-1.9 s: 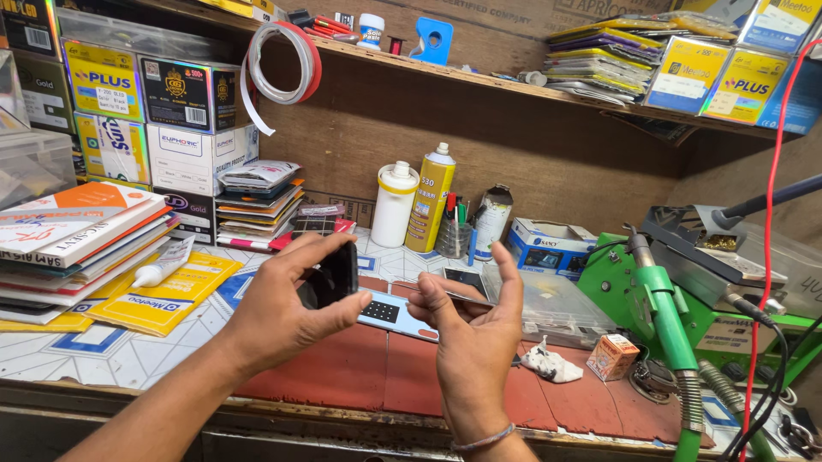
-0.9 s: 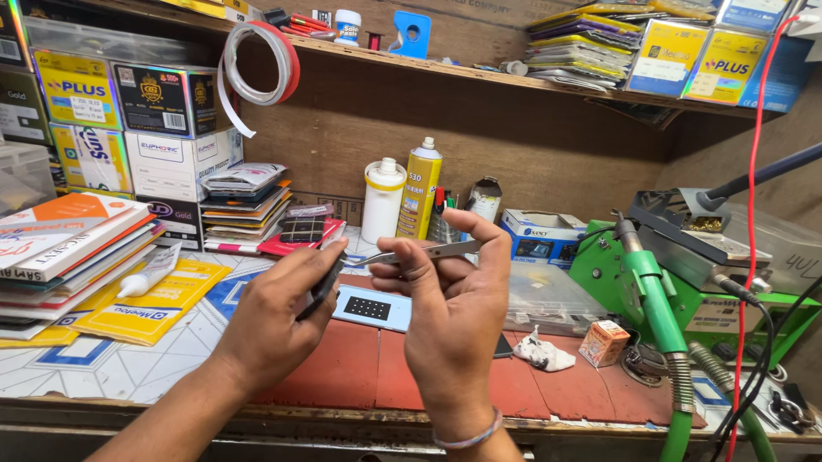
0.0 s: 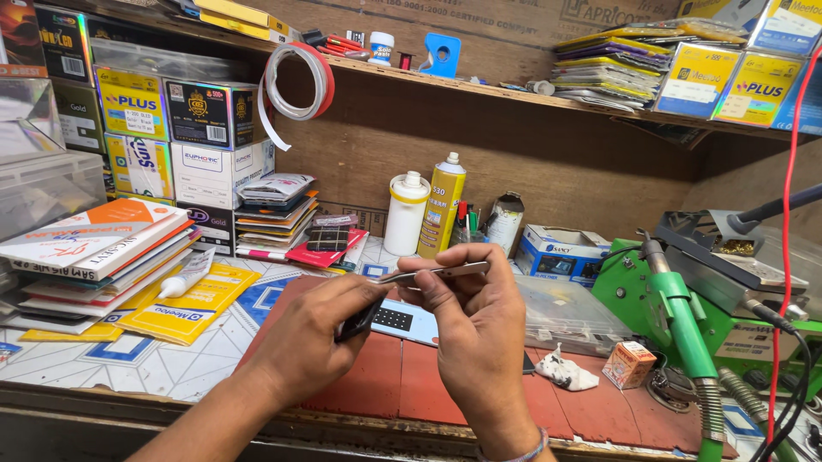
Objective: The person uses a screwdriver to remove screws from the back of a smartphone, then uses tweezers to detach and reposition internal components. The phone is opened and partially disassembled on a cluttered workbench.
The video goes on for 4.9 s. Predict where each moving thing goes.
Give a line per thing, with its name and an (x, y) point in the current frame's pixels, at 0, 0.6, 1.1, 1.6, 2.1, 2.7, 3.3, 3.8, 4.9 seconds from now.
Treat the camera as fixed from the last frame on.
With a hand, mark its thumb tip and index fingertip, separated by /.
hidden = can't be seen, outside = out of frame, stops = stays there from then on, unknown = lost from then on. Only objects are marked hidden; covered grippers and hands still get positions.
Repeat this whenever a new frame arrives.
black smartphone body: (356, 321) (349, 316) (325, 324) (312, 325) (309, 334) (310, 332) (309, 332) (313, 336) (318, 342)
curved metal tweezers: (434, 273) (443, 283) (442, 293) (430, 308) (427, 307) (428, 307) (429, 305) (424, 313) (419, 318)
left hand: (367, 324)/(392, 290) (369, 312)/(387, 277) (344, 340)/(386, 315) (338, 342)/(378, 325) (342, 340)/(379, 327) (343, 338)/(376, 325) (347, 340)/(376, 328) (350, 359)/(366, 352) (354, 372)/(363, 365)
right hand: (428, 272)/(442, 261) (442, 275)/(453, 258) (438, 286)/(447, 269) (426, 302)/(436, 292) (420, 303)/(430, 294) (424, 301)/(437, 294) (421, 299)/(435, 291) (420, 303)/(432, 295) (416, 309)/(428, 299)

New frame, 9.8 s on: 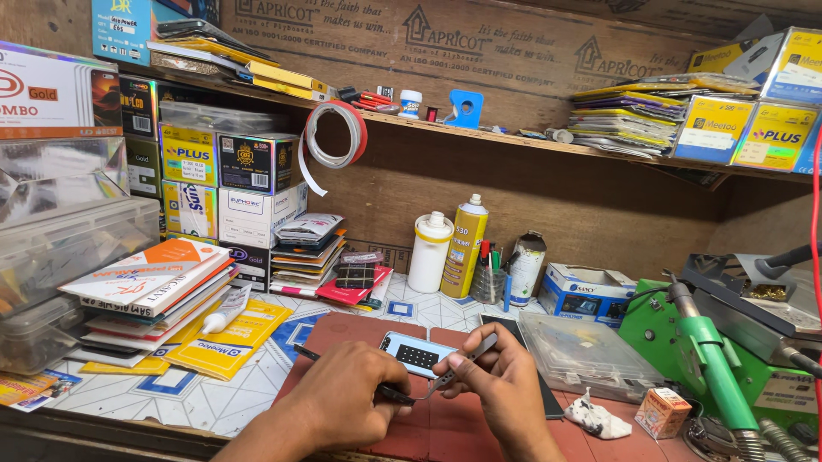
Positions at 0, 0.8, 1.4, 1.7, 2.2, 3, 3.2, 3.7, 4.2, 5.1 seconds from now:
black smartphone body: (355, 375) (352, 373) (353, 373) (353, 375) (354, 373) (354, 374) (354, 374) (354, 375) (353, 373) (387, 358)
curved metal tweezers: (462, 363) (461, 361) (459, 359) (457, 360) (453, 356) (451, 356) (456, 354) (451, 357) (459, 359) (496, 343)
left hand: (395, 406)/(399, 399) (390, 399)/(402, 394) (387, 400)/(402, 396) (387, 400)/(401, 397) (386, 399)/(400, 393) (385, 402)/(399, 396) (386, 400)/(400, 394) (384, 402)/(398, 396) (390, 399)/(402, 396) (415, 368)/(421, 356)
right hand: (456, 352)/(466, 345) (457, 353)/(468, 346) (453, 350)/(467, 342) (450, 349)/(464, 343) (443, 348)/(460, 342) (442, 349)/(459, 343) (445, 346)/(462, 340) (442, 349)/(459, 342) (453, 350)/(467, 344) (493, 331)/(507, 327)

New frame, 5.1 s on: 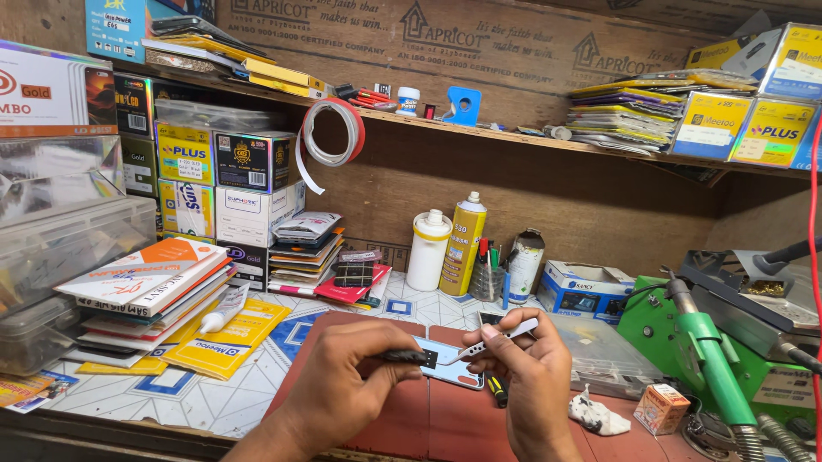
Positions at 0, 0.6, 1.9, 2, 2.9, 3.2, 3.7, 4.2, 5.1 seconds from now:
black smartphone body: (385, 355) (369, 354) (380, 377) (380, 376) (379, 382) (384, 381) (376, 381) (373, 381) (384, 379)
curved metal tweezers: (495, 340) (481, 344) (449, 352) (449, 353) (437, 356) (416, 362) (403, 365) (398, 365) (428, 352)
left hand: (413, 366)/(419, 353) (362, 364)/(375, 343) (362, 396)/(370, 382) (363, 395)/(369, 380) (366, 401)/(382, 376) (379, 404)/(384, 383) (384, 399)/(385, 386) (381, 398)/(385, 383) (377, 400)/(388, 375)
right hand: (491, 328)/(505, 324) (477, 330)/(491, 326) (440, 340)/(453, 337) (441, 340)/(454, 337) (428, 347)/(441, 344) (408, 352)/(424, 348) (394, 355)/(410, 348) (388, 359)/(405, 352) (415, 347)/(429, 341)

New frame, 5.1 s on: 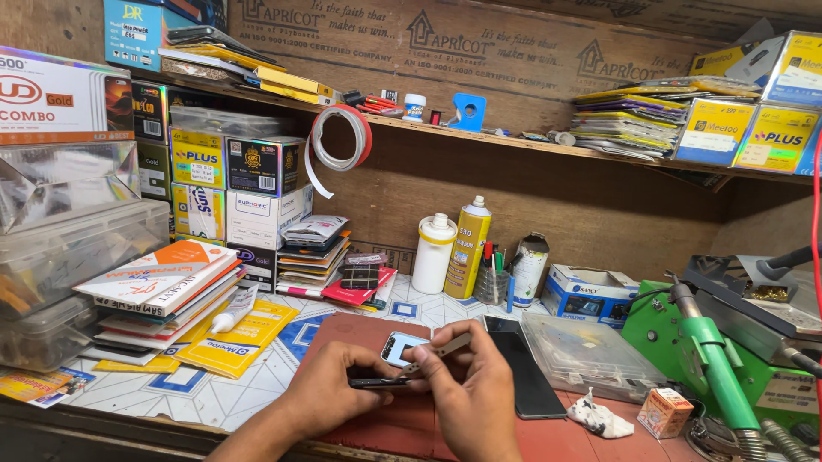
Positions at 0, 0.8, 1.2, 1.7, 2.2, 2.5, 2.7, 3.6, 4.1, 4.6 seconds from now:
black smartphone body: (389, 381) (410, 380) (402, 382) stops
curved metal tweezers: (433, 354) (516, 344) (514, 346) (507, 351) stops
left hand: (383, 401)/(394, 377) (387, 399)/(391, 376) (376, 396)/(380, 381) (371, 396)/(374, 384) stops
right hand: (420, 349)/(434, 344) (509, 336)/(519, 331) (508, 336)/(518, 331) (499, 342)/(511, 338) stops

